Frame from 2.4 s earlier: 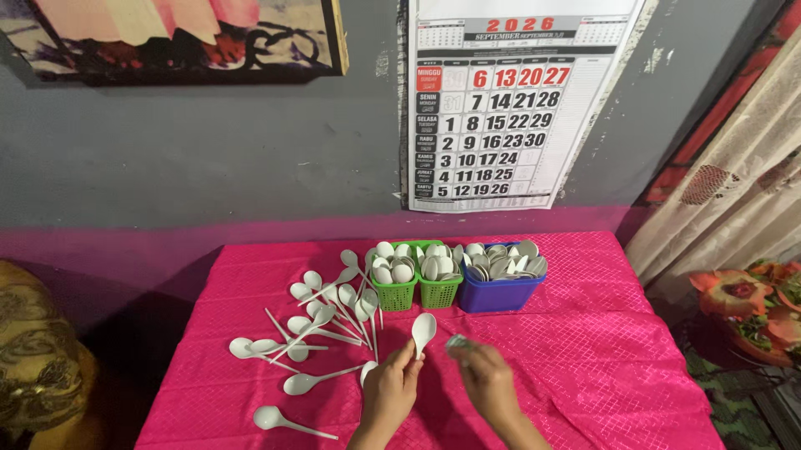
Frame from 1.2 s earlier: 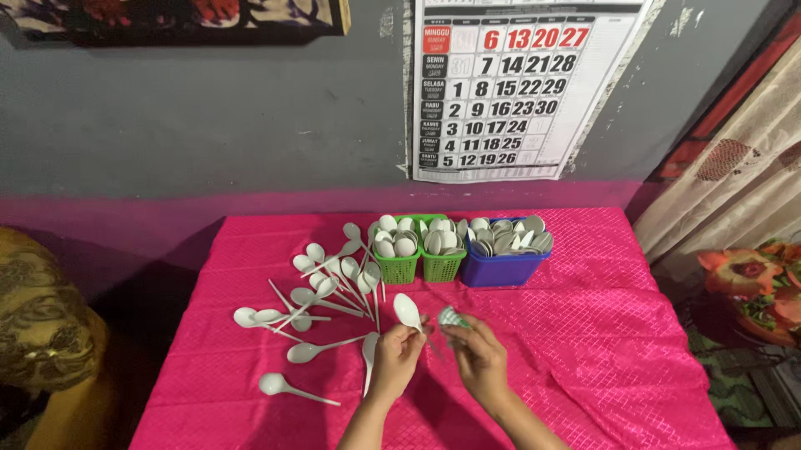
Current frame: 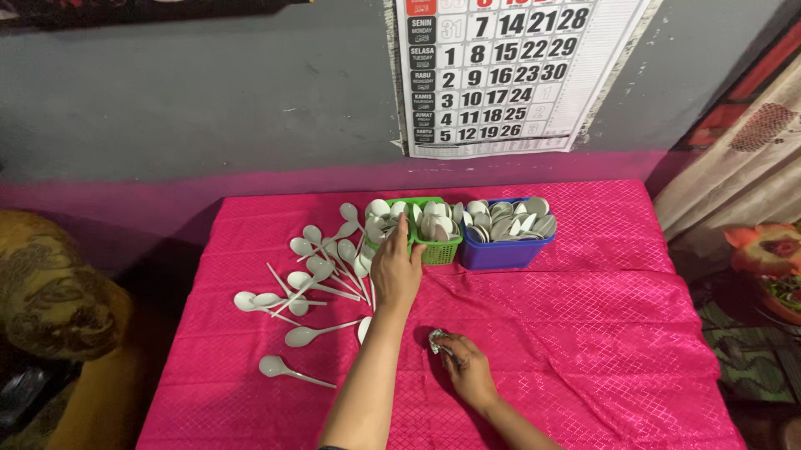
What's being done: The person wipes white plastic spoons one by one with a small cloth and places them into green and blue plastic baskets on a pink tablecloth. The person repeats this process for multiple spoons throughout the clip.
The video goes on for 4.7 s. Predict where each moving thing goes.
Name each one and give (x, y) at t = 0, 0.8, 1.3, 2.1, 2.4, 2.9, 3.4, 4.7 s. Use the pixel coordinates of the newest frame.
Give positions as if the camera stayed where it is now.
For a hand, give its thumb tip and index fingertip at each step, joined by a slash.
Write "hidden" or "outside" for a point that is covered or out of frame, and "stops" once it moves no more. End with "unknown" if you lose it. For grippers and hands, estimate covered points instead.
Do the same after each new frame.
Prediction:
small green and white cloth: (438, 340) (439, 338) (436, 341) (436, 341) (434, 341) (410, 362) (431, 356) (437, 318)
white plastic spoon: (364, 335) (369, 326) (372, 321) (378, 321) (394, 323) (406, 327) (398, 320) (436, 329)
left hand: (424, 244)/(402, 213) (394, 297)/(392, 289) (384, 330)/(365, 317) (373, 342)/(372, 335) (392, 336)/(393, 330) (401, 333)/(403, 333) (396, 328)/(399, 328) (427, 347)/(436, 340)
right hand: (445, 355)/(439, 339) (444, 350)/(439, 337) (441, 353)/(436, 341) (441, 353)/(436, 341) (440, 353)/(436, 339) (413, 364)/(408, 355) (429, 359)/(437, 332) (448, 332)/(436, 321)

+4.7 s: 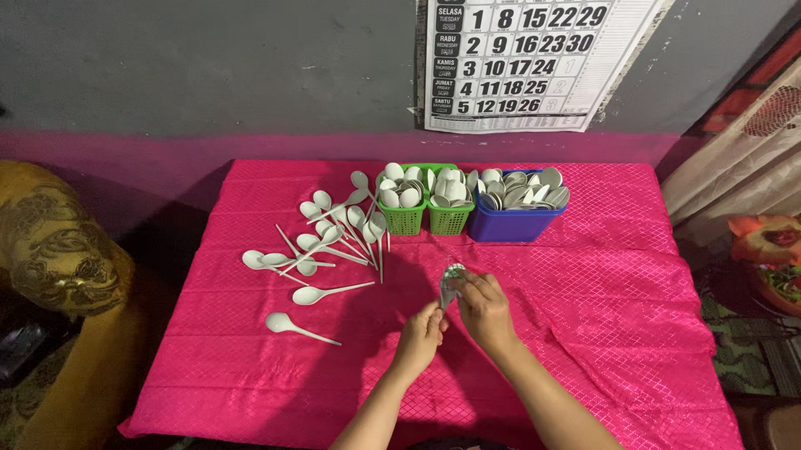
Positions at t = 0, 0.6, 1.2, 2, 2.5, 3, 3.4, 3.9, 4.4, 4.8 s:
small green and white cloth: (452, 281) (453, 289) (441, 294) (457, 281) (441, 290) (456, 283) (463, 290) (443, 302) (441, 277) (442, 273)
white plastic spoon: (444, 297) (444, 297) (440, 292) (446, 293) (443, 286) (441, 290) (422, 285) (416, 283) (436, 289) (441, 291)
left hand: (437, 312)/(445, 307) (434, 312)/(441, 308) (430, 308)/(434, 308) (434, 309)/(437, 307) (429, 304)/(432, 303) (430, 304)/(435, 297) (421, 293)/(427, 288) (421, 289)/(424, 288) (436, 302)/(434, 295) (436, 303)/(434, 296)
right hand: (462, 295)/(451, 283) (460, 302)/(453, 295) (452, 308)/(444, 296) (462, 294)/(457, 282) (449, 304)/(444, 294) (457, 297)/(451, 289) (462, 299)/(462, 285) (443, 312)/(441, 293) (450, 295)/(442, 279) (448, 292)/(440, 275)

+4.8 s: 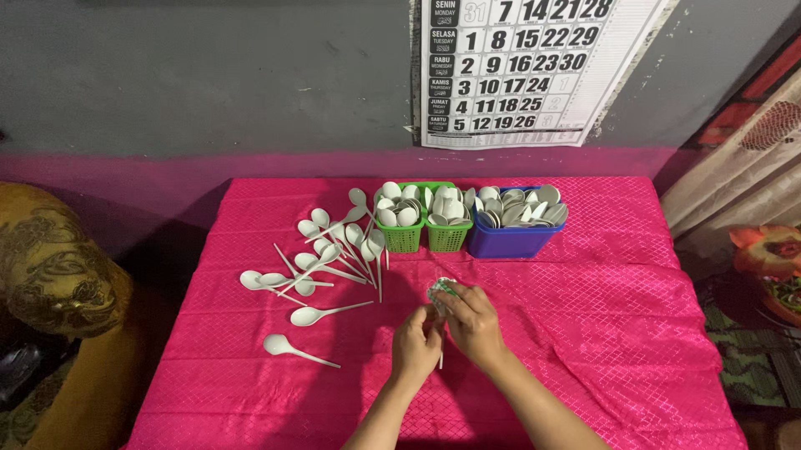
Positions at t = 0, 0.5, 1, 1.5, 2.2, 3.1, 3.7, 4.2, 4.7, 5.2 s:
small green and white cloth: (442, 290) (437, 298) (451, 272) (443, 230) (446, 240) (432, 317) (440, 298) (460, 293) (461, 292) (451, 300)
white plastic spoon: (441, 307) (436, 297) (402, 257) (389, 187) (386, 204) hidden hidden hidden hidden hidden
white plastic spoon: (378, 259) (378, 259) (378, 259) hidden hidden (383, 264) (444, 296) (449, 307) (457, 306) (445, 293)
left hand: (436, 320)/(434, 312) (433, 313)/(431, 304) (404, 264)/(399, 259) (395, 188)/(385, 184) (391, 202)/(386, 186) (387, 287)/(381, 279) (437, 330)/(437, 315) (444, 333)/(443, 318) (449, 332)/(449, 319) (438, 322)/(438, 308)
right hand: (448, 309)/(439, 293) (445, 314)/(436, 299) (458, 286)/(451, 272) (450, 246)/(453, 211) (453, 249)/(450, 225) (436, 325)/(430, 308) (450, 310)/(444, 295) (467, 305)/(461, 296) (469, 304)/(463, 291) (463, 316)/(455, 305)

